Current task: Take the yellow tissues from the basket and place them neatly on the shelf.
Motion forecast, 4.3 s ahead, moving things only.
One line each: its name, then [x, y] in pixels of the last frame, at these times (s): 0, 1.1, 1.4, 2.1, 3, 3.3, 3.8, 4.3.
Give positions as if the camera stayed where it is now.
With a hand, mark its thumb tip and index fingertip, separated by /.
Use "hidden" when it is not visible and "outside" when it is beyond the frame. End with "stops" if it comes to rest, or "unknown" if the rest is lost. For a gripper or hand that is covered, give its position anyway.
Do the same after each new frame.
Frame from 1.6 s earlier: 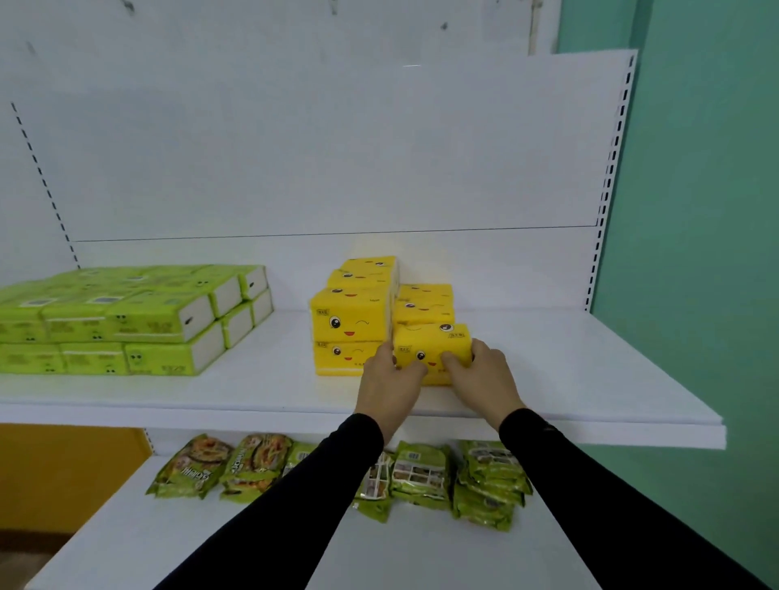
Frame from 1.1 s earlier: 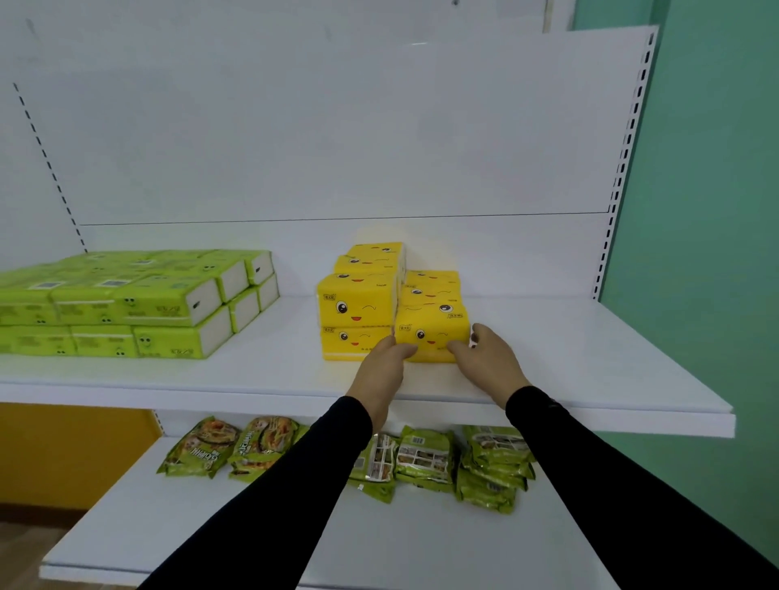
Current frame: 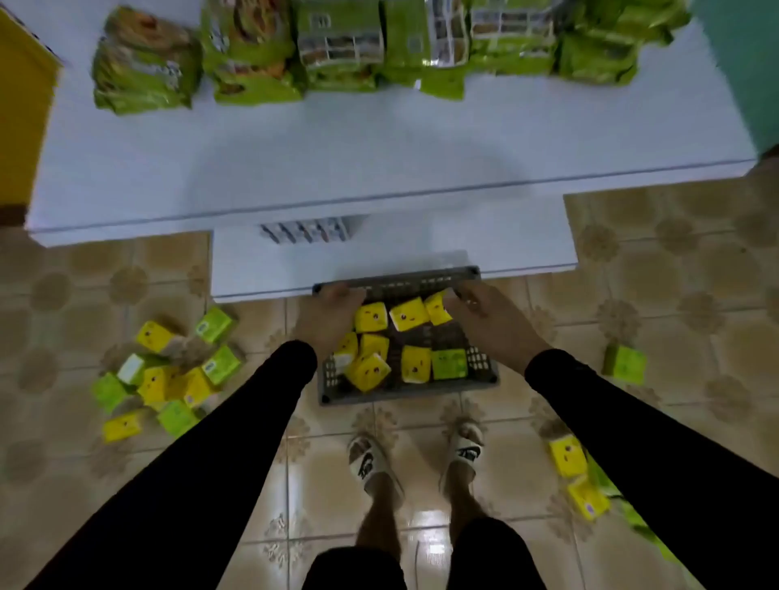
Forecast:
yellow tissue pack: [368, 371] [378, 355] [371, 292] hidden hidden hidden hidden hidden
left hand: [362, 287]/[354, 286] [364, 339]/[357, 347] [353, 283]/[341, 285] unknown
right hand: [440, 295]/[449, 297] [381, 346]/[382, 344] [391, 285]/[389, 287] unknown

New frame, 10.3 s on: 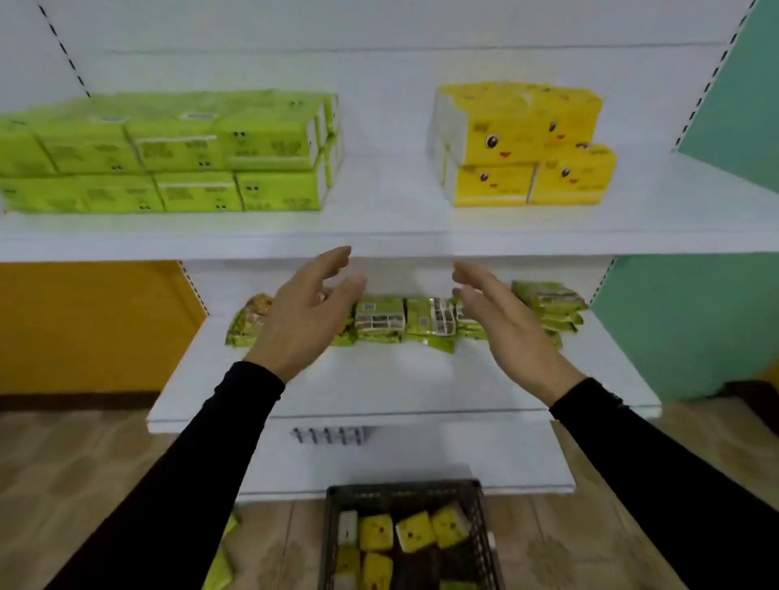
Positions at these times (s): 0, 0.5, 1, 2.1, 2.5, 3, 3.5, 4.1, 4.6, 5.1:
yellow tissue pack: [415, 532] [415, 532] [415, 532] [417, 548] [424, 472] [438, 274] [620, 152] [595, 121] [587, 131] [584, 133]
left hand: [362, 272]/[353, 244] [396, 540]/[375, 515] outside/[406, 588] [409, 542]/[402, 543] [407, 445]/[399, 463] [391, 257]/[379, 259] [585, 121]/[559, 127] [587, 125]/[540, 107] [575, 132]/[539, 106] [541, 102]/[509, 75]
right hand: [458, 287]/[449, 262] [432, 531]/[436, 506] outside/[458, 568] [424, 539]/[432, 535] [435, 467]/[432, 479] [448, 276]/[451, 260] [626, 156]/[635, 131] [606, 116]/[608, 112] [607, 117]/[595, 127] [614, 83]/[612, 64]

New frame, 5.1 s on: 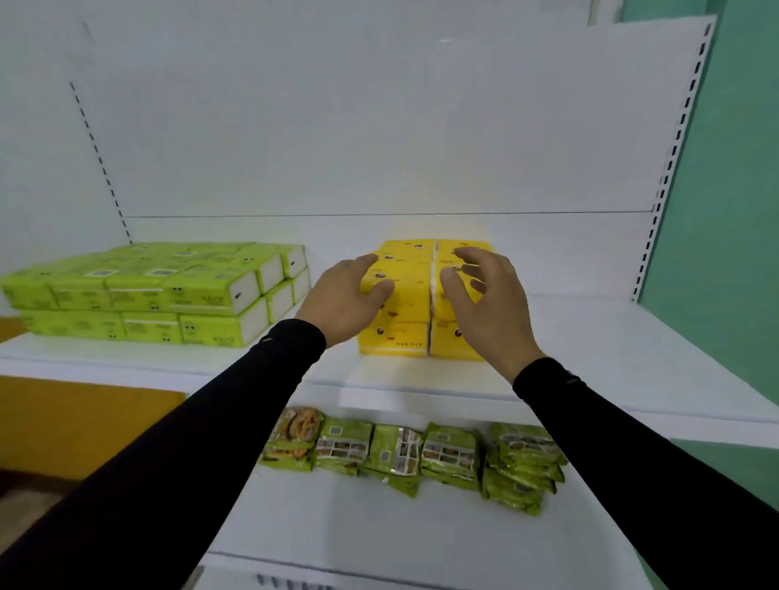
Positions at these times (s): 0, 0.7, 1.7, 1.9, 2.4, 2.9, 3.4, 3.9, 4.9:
green tissue pack: outside outside outside outside outside [216, 497] [232, 348] [288, 316] [320, 276]
left hand: [389, 279]/[376, 252] [219, 550]/[231, 528] outside outside outside [205, 501]/[212, 463] [225, 370]/[223, 324] [283, 327]/[287, 311] [321, 269]/[320, 272]
right hand: [444, 269]/[451, 250] [264, 584]/[285, 553] outside outside outside [226, 501]/[281, 482] [249, 354]/[290, 318] [303, 333]/[323, 306] [306, 297]/[337, 286]

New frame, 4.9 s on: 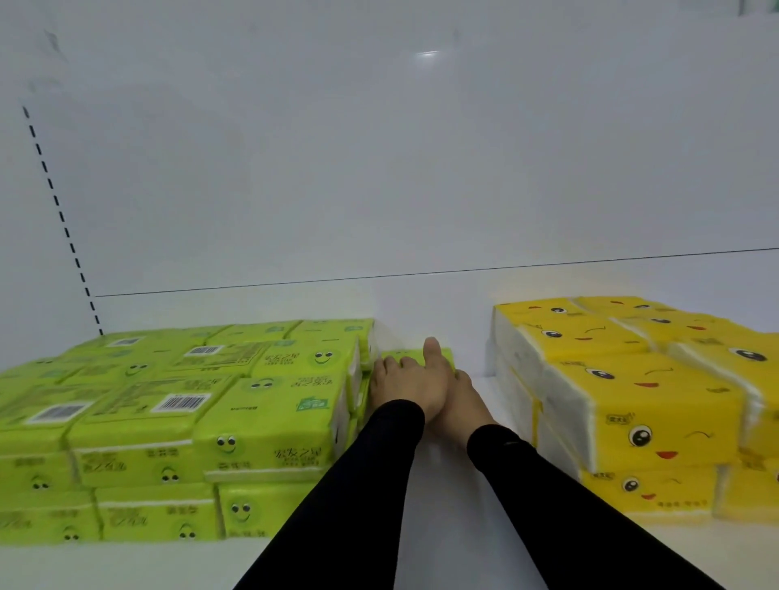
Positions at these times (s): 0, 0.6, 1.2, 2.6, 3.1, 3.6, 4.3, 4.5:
green tissue pack: [414, 360] [409, 380] stops
left hand: [420, 350]/[403, 351] [359, 209]/[349, 237] unknown
right hand: [403, 396]/[428, 370] [434, 325]/[460, 300] [237, 577]/[321, 425] outside outside outside outside outside

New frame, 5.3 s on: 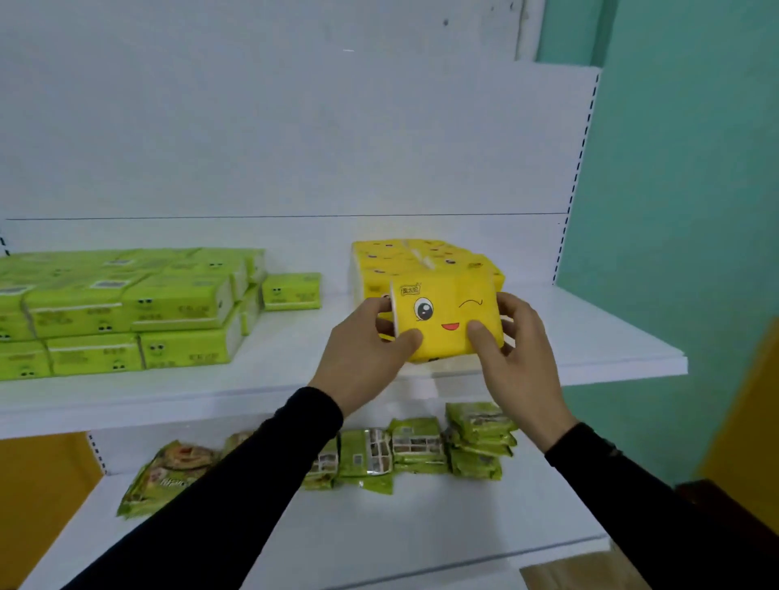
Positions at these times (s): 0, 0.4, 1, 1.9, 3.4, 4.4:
yellow tissue pack: [446, 315] [588, 307] [557, 313] [518, 281] [487, 277] hidden
left hand: [419, 326]/[404, 304] [581, 330]/[561, 302] [560, 328]/[534, 300] [527, 284]/[502, 272] [473, 245]/[446, 248] outside
right hand: [473, 322]/[486, 295] [606, 305]/[599, 297] [573, 319]/[571, 300] [532, 290]/[524, 272] [499, 284]/[499, 265] outside

